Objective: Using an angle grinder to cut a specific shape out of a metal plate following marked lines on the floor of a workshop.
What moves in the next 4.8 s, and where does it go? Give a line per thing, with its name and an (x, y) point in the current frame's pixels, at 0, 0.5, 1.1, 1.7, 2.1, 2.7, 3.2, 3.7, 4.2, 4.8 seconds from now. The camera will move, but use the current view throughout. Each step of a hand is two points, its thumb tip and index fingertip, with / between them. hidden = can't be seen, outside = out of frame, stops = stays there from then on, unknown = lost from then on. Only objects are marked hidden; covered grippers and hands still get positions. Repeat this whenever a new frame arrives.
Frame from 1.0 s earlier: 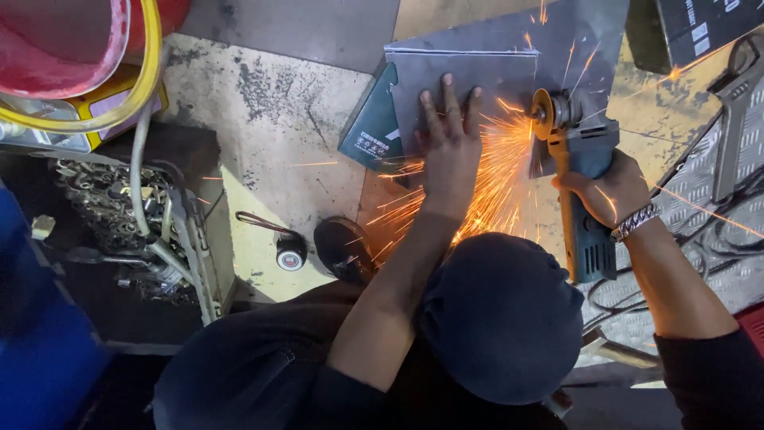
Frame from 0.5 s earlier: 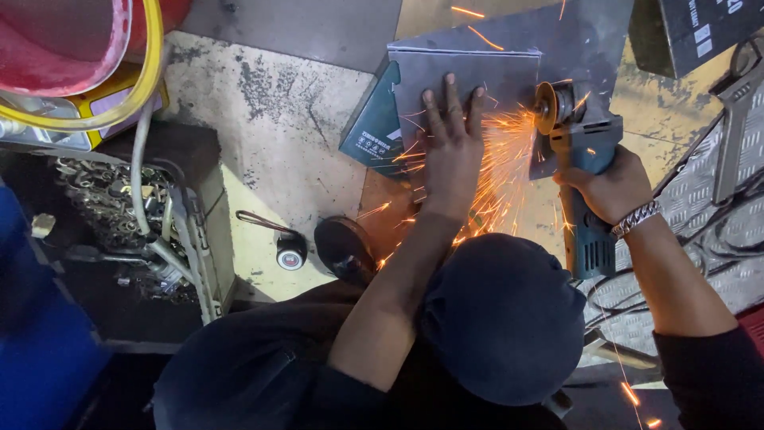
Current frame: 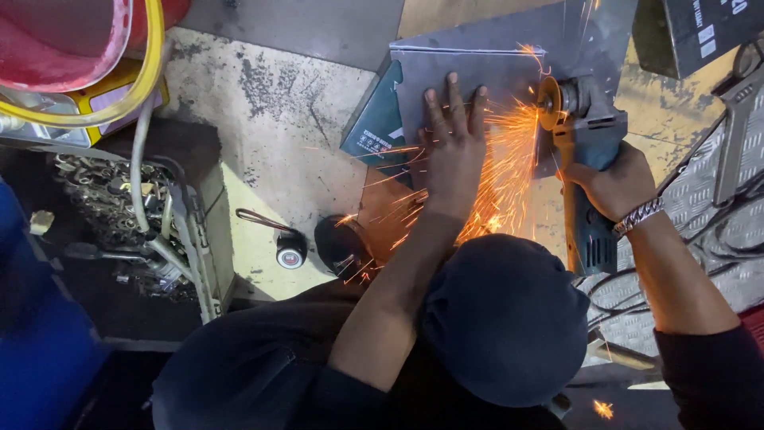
teal angle grinder: (593, 165) (593, 157) (593, 146) (594, 139) (594, 140) (594, 143) (594, 150) (593, 160) (591, 166) (591, 175)
right hand: (569, 175)/(586, 164) (567, 166)/(591, 158) (572, 153)/(595, 141) (574, 147)/(594, 133) (573, 146)/(597, 133) (574, 149)/(590, 135) (573, 157)/(594, 146) (571, 168)/(592, 152) (572, 174)/(592, 164) (566, 180)/(587, 169)

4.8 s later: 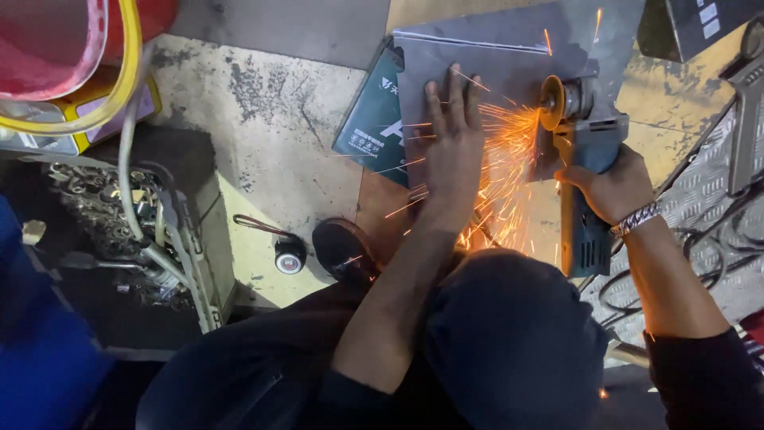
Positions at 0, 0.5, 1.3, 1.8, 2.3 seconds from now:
teal angle grinder: (590, 170) (611, 197) (604, 211) (605, 222) (598, 200)
dark gray metal plate: (511, 84) (529, 96) (517, 100) (522, 89) (523, 82)
left hand: (455, 131)/(472, 79) (461, 133)/(483, 81) (447, 136)/(492, 83) (461, 151)/(493, 83) (471, 163)/(490, 81)
right hand: (565, 176)/(587, 163) (607, 207)/(604, 193) (611, 222)/(583, 188) (643, 226)/(574, 205) (629, 203)/(594, 183)

